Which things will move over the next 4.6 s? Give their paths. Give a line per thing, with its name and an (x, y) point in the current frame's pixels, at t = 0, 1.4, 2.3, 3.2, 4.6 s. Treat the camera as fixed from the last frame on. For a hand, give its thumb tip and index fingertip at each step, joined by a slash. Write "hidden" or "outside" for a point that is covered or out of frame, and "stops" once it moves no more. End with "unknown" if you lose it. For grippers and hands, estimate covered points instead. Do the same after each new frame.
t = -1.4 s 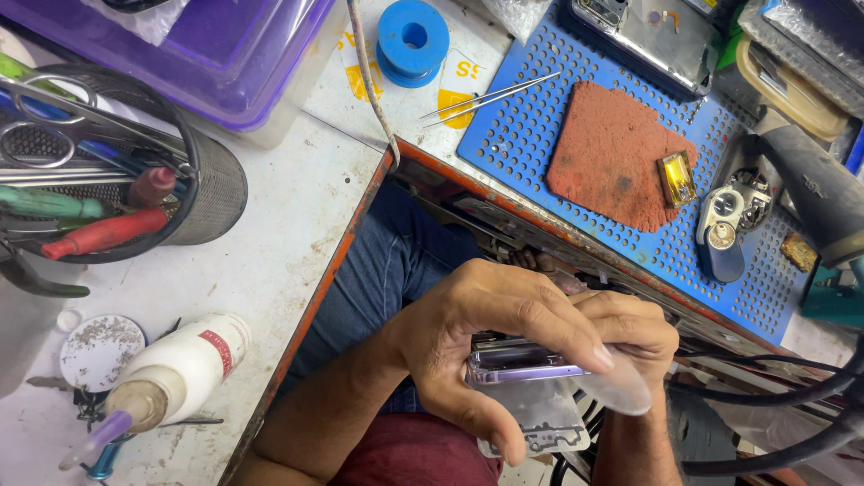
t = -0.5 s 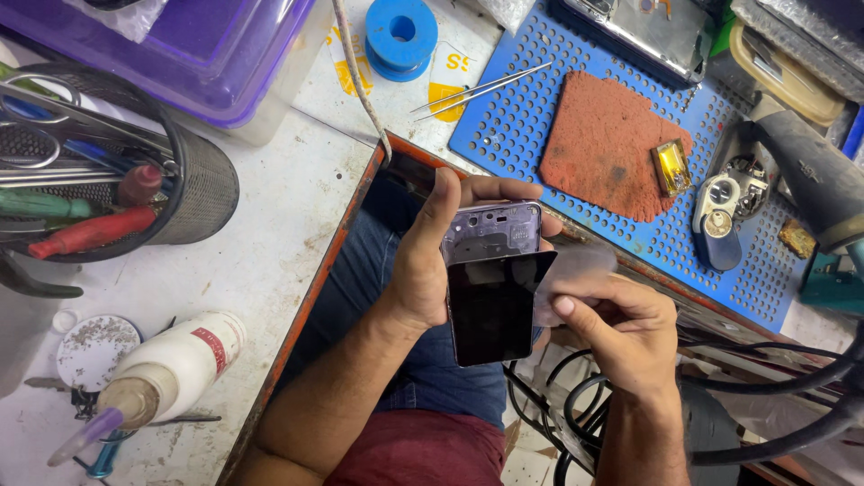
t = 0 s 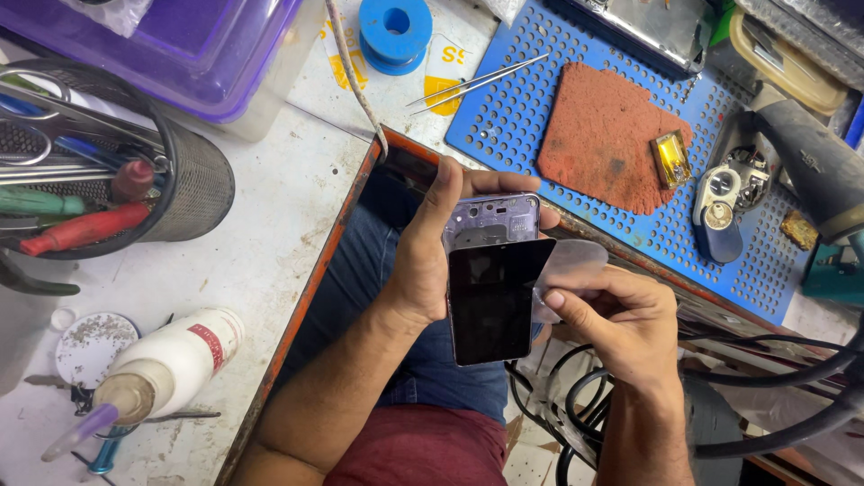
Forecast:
thin translucent plastic pry card: (567, 273) (556, 274) (551, 282) (547, 295) (541, 289)
left hand: (434, 165)/(528, 188) (437, 164)/(530, 186) (441, 162)/(532, 184) (447, 160)/(538, 186) (431, 145)/(524, 173)

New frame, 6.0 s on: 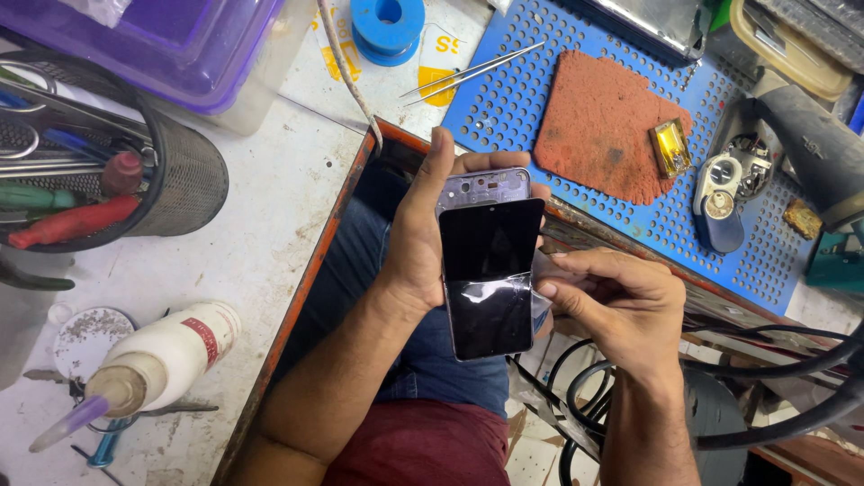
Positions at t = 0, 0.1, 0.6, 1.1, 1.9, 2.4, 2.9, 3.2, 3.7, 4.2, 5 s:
purple flip phone with peeling black screen: (487, 266) (481, 262) (488, 266) (493, 266) (495, 269) (494, 274) (493, 272) (491, 277) (484, 260) (428, 276) (419, 292)
thin translucent plastic pry card: (543, 286) (543, 284) (543, 286) (546, 284) (546, 286) (549, 287) (548, 287) (543, 293) (545, 265) hidden hidden
white squeeze bottle with purple nozzle: (161, 360) (161, 360) (161, 360) (161, 360) (161, 360) (161, 360) (161, 360) (161, 360) (161, 360) (161, 360) (131, 397)
left hand: (425, 136)/(520, 160) (421, 135)/(518, 157) (427, 135)/(523, 160) (432, 136)/(529, 160) (439, 136)/(533, 164) (445, 134)/(528, 163) (436, 131)/(524, 162) (439, 131)/(530, 167) (405, 143)/(508, 164) (376, 328)/(421, 197) (394, 352)/(402, 216)
right hand: (549, 286)/(562, 257) (553, 287)/(564, 259) (547, 286)/(559, 255) (551, 282)/(564, 249) (550, 283)/(559, 251) (555, 287)/(565, 256) (554, 289)/(560, 259) (548, 288)/(555, 259) (605, 283)/(636, 227) (525, 453)/(515, 411) (126, 453)/(92, 353)

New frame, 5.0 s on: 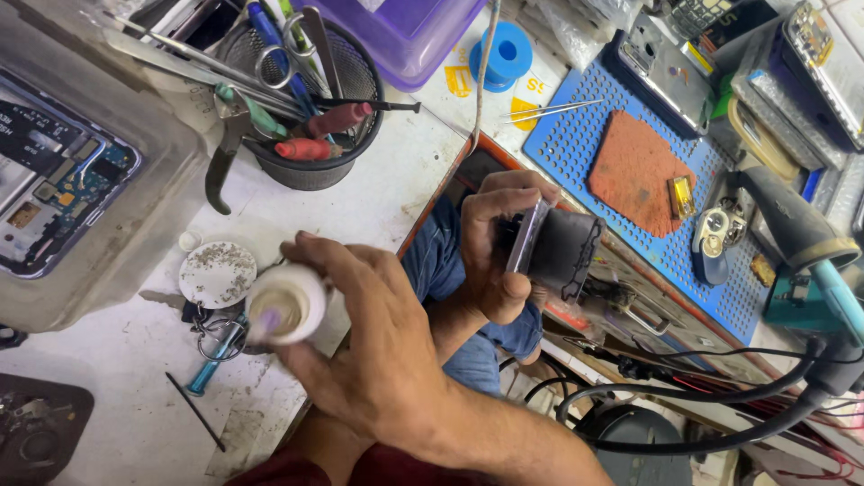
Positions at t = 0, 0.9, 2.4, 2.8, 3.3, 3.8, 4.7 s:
purple flip phone with peeling black screen: (540, 246) (549, 236) (533, 235) (515, 219) (507, 230) (522, 249) (528, 255)
thin translucent plastic pry card: hidden hidden hidden hidden (559, 214) (582, 241) (580, 258)
white squeeze bottle with purple nozzle: (288, 301) (759, 143) (750, 133) (664, 251) (293, 307) (301, 308) (301, 308)
left hand: (521, 286)/(526, 194) (531, 278)/(542, 182) (494, 274)/(524, 181) (462, 238)/(513, 167) (409, 170)/(496, 156) (425, 159)/(517, 158) (445, 153)/(535, 164)
right hand: (271, 352)/(305, 243) (734, 210)/(696, 177) (720, 207)/(689, 162) (614, 338)/(683, 198) (297, 354)/(324, 269) (613, 251)/(635, 213) (586, 261)/(595, 233)

